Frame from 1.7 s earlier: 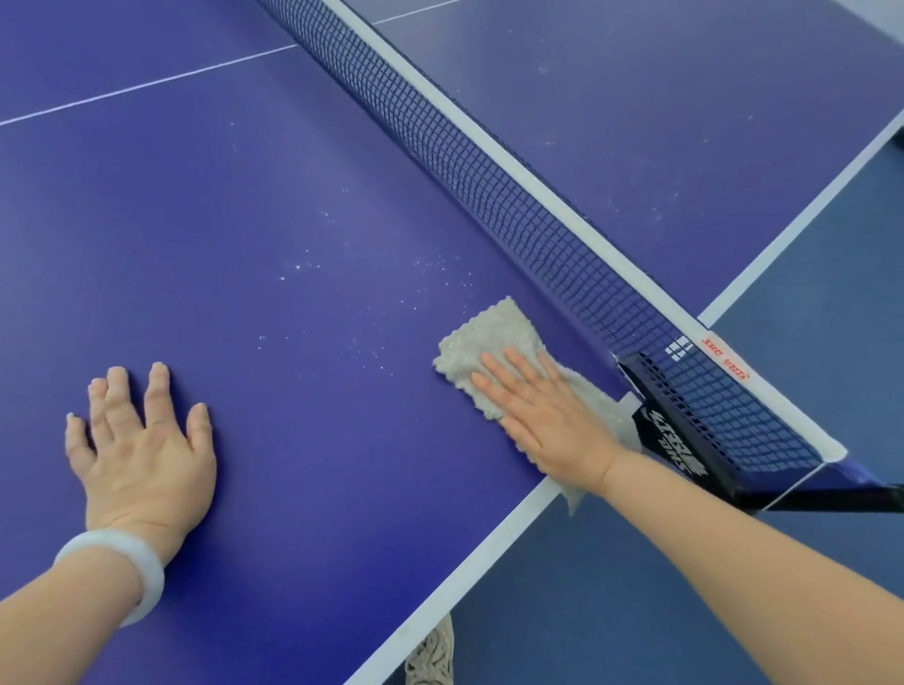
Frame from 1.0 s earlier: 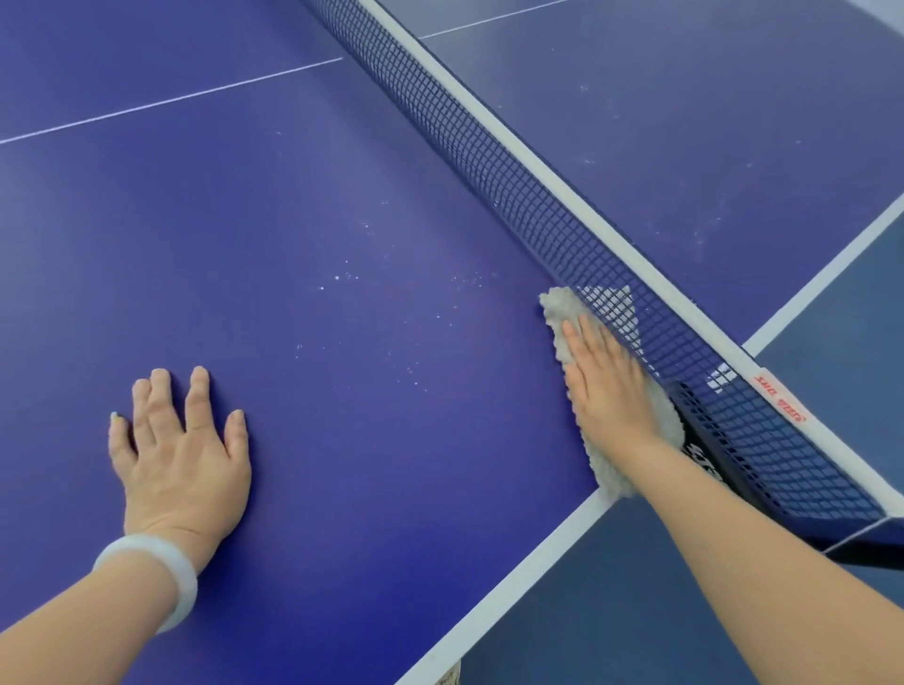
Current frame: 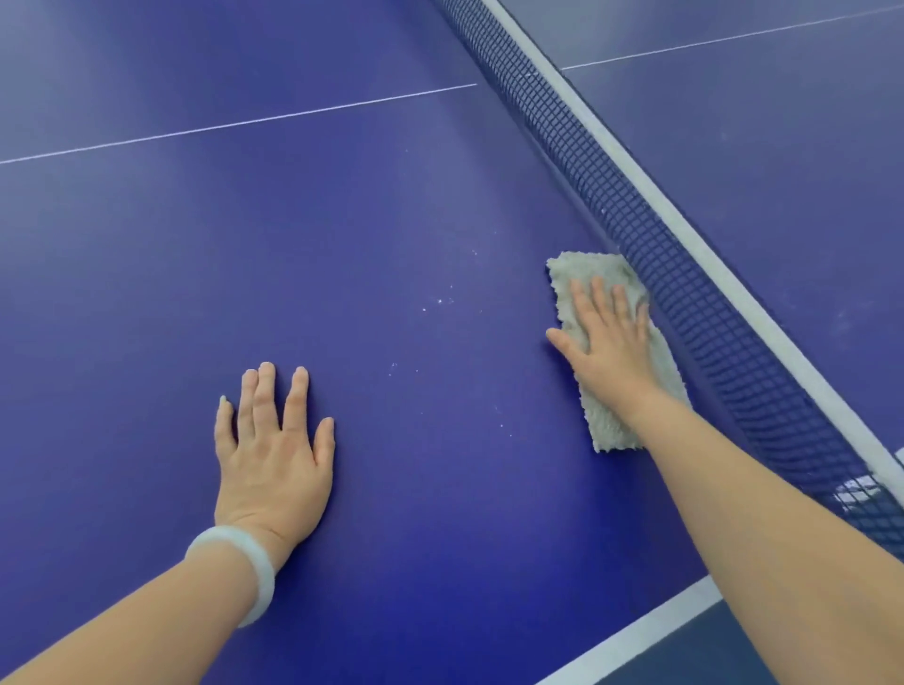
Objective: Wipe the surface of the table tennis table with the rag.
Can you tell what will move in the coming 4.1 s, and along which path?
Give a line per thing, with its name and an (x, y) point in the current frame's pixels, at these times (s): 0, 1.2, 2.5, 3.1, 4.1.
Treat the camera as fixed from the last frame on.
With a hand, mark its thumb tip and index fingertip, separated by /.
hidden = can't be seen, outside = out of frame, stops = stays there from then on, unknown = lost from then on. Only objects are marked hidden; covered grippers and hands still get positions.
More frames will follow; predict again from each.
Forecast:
grey rag: (614, 350) (557, 270) (435, 215) (479, 287) (503, 416)
left hand: (320, 421)/(291, 377) (296, 341)/(265, 309) (303, 320)/(263, 297) (303, 324)/(262, 295) (283, 512)/(255, 455)
right hand: (555, 329)/(580, 282) (501, 249)/(531, 216) (394, 234)/(368, 206) (436, 301)/(403, 279) (449, 396)/(452, 345)

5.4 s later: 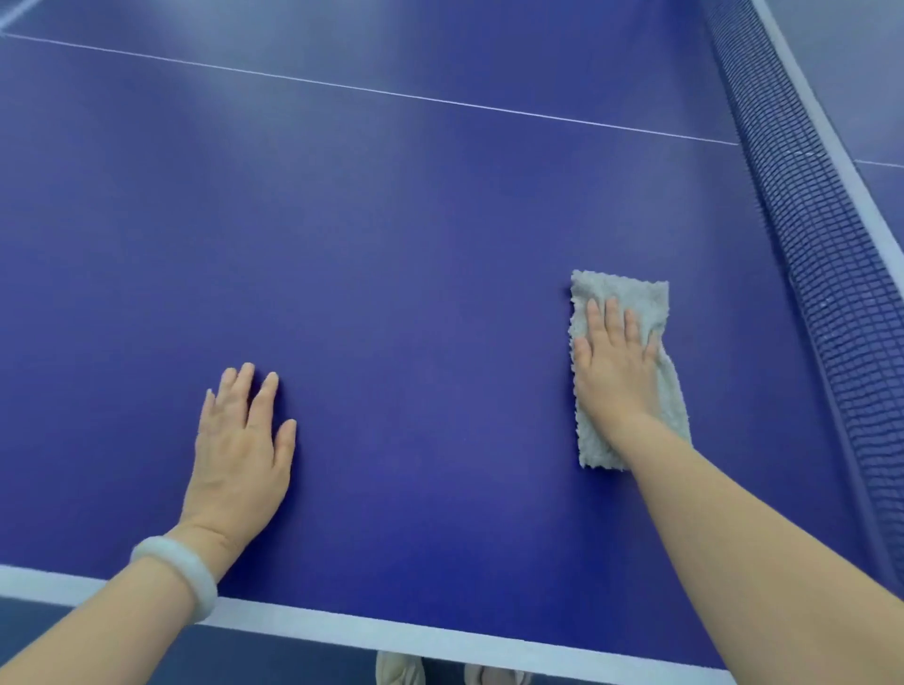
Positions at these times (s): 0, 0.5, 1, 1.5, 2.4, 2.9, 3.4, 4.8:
grey rag: (626, 370) (565, 414) (522, 509) (557, 562) (159, 551) (112, 502) (43, 495) (151, 579)
left hand: (282, 425)/(264, 383) (208, 456)/(184, 406) (208, 452)/(185, 404) (212, 449)/(188, 401) outside outside outside outside
right hand: (585, 335)/(599, 298) (527, 382)/(532, 337) (479, 474)/(481, 418) (514, 536)/(524, 471) (115, 540)/(147, 474) (69, 460)/(101, 401) outside/(36, 401) (117, 642)/(129, 565)

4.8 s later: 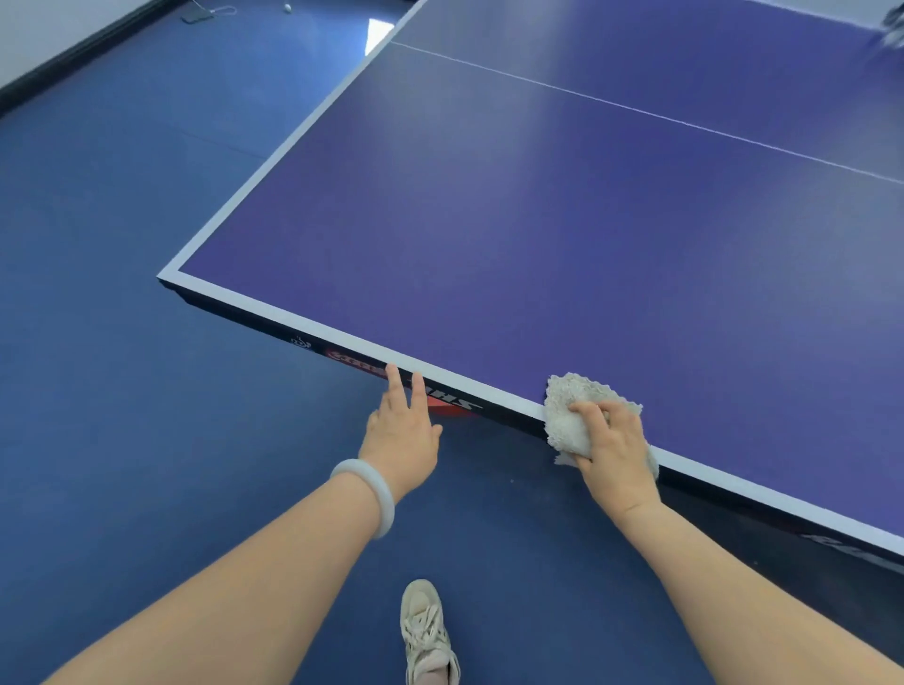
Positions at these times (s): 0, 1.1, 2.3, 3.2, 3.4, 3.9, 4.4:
grey rag: (593, 422) outside outside outside outside outside outside
left hand: (435, 418)/(411, 369) outside outside outside outside outside outside
right hand: (563, 458)/(571, 412) outside outside outside outside outside outside

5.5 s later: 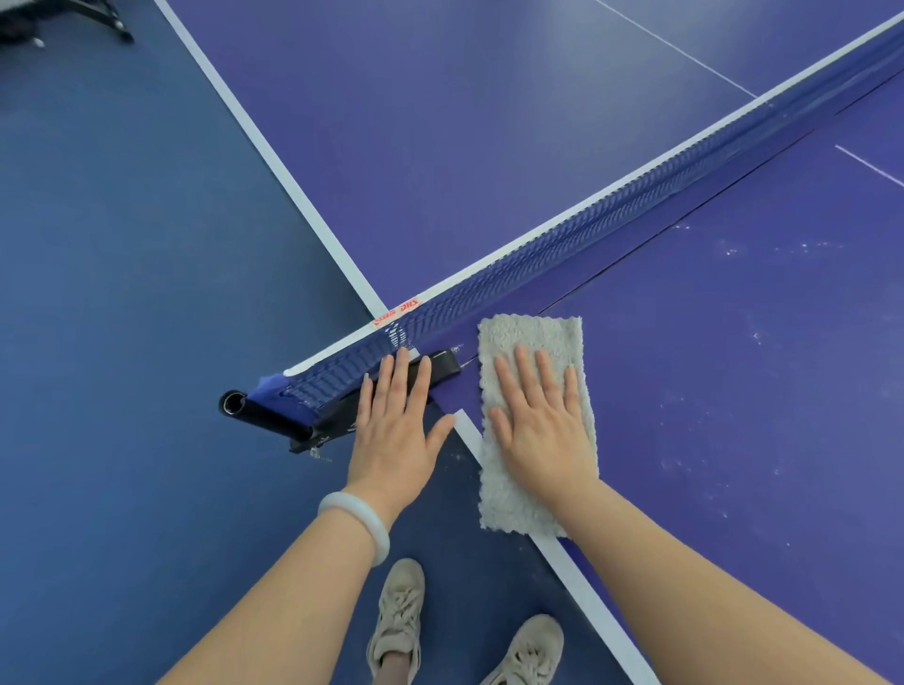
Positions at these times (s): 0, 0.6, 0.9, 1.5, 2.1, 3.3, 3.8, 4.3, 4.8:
grey rag: (537, 424) (497, 433) (537, 431) (522, 416) (525, 406) (486, 419) (488, 405) (523, 392) (543, 403)
left hand: (448, 412)/(420, 357) (446, 407)/(420, 355) (445, 411)/(419, 355) (448, 413)/(419, 354) (448, 413)/(418, 355) (440, 444)/(401, 358) (432, 449)/(386, 356) stops
right hand: (498, 404)/(506, 357) (447, 436)/(449, 387) (498, 409)/(506, 363) (478, 409)/(478, 357) (481, 397)/(480, 349) (442, 426)/(422, 370) (432, 413)/(421, 370) (475, 386)/(478, 340) (499, 374)/(521, 333)

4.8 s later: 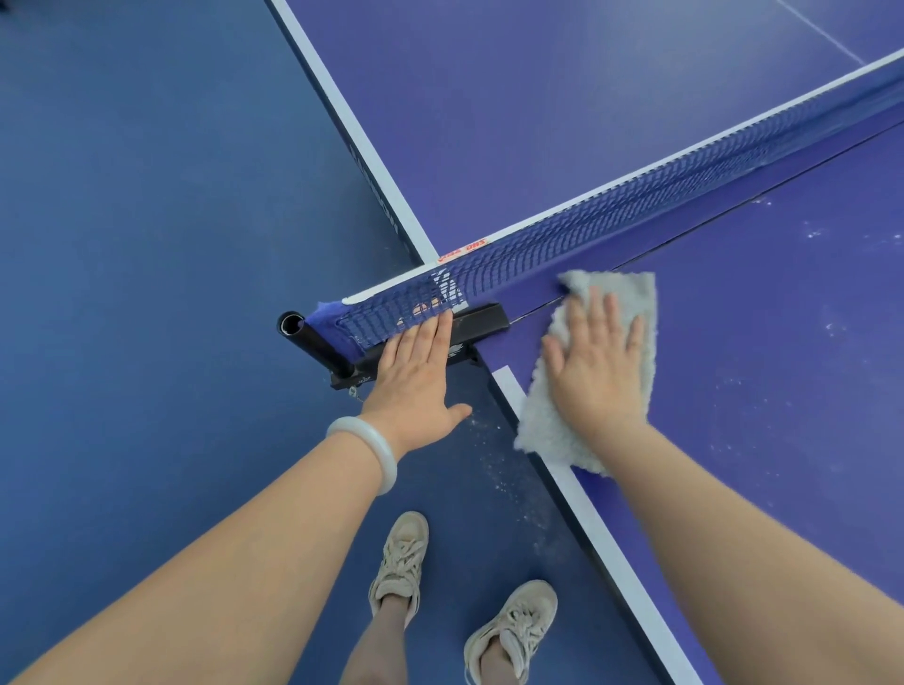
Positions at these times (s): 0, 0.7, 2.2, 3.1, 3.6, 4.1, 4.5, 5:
grey rag: (593, 370) (716, 431) (692, 346) (752, 396) (783, 346) (779, 281) (801, 269) (843, 299)
left hand: (474, 398)/(438, 300) (595, 374)/(595, 318) (618, 380)/(611, 328) (645, 343)/(630, 310) (708, 275)/(697, 235) (713, 270)/(701, 230) stops
right hand: (552, 334)/(578, 295) (677, 389)/(704, 350) (651, 323)/(647, 280) (706, 362)/(718, 320) (744, 311)/(752, 273) (745, 253)/(737, 219) (774, 228)/(785, 199) (817, 256)/(838, 224)

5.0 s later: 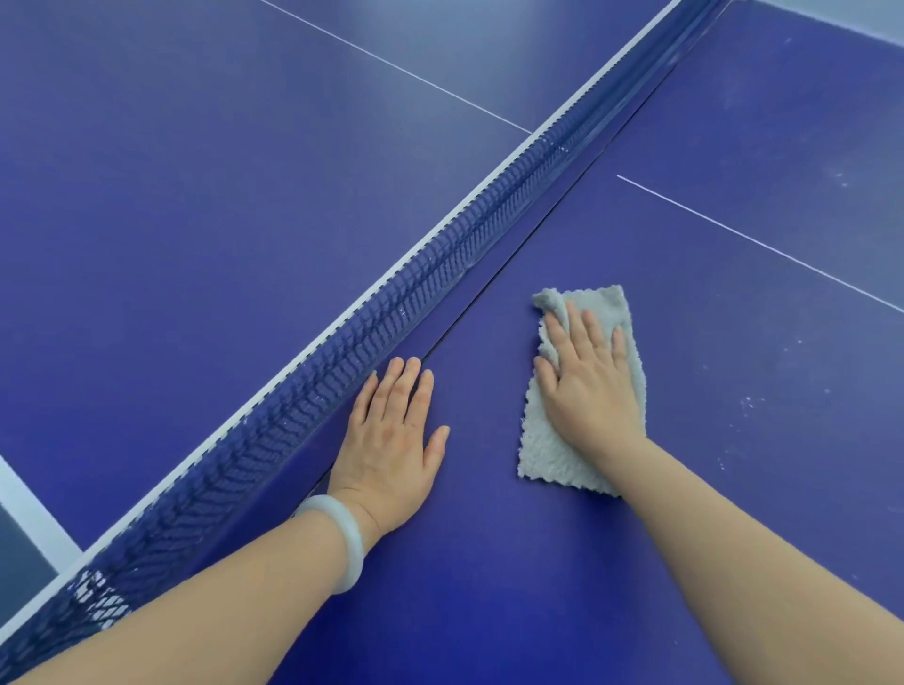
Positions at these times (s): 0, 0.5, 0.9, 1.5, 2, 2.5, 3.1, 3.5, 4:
grey rag: (585, 390) (646, 345) (640, 275) (662, 245) (688, 276) (660, 315) (718, 418) (624, 425) (597, 453)
left hand: (441, 424)/(422, 367) (518, 333)/(502, 287) (523, 328)/(505, 284) (522, 330)/(505, 284) (523, 331)/(504, 286) (520, 332)/(502, 286) (527, 403)/(521, 347) (528, 399)/(523, 347) (512, 395)/(523, 349)
right hand: (544, 355)/(553, 311) (611, 312)/(619, 272) (614, 243)/(623, 214) (643, 211)/(666, 191) (664, 239)/(690, 216) (636, 278)/(667, 250) (699, 368)/(748, 346) (588, 384)/(617, 343) (565, 409)/(603, 371)

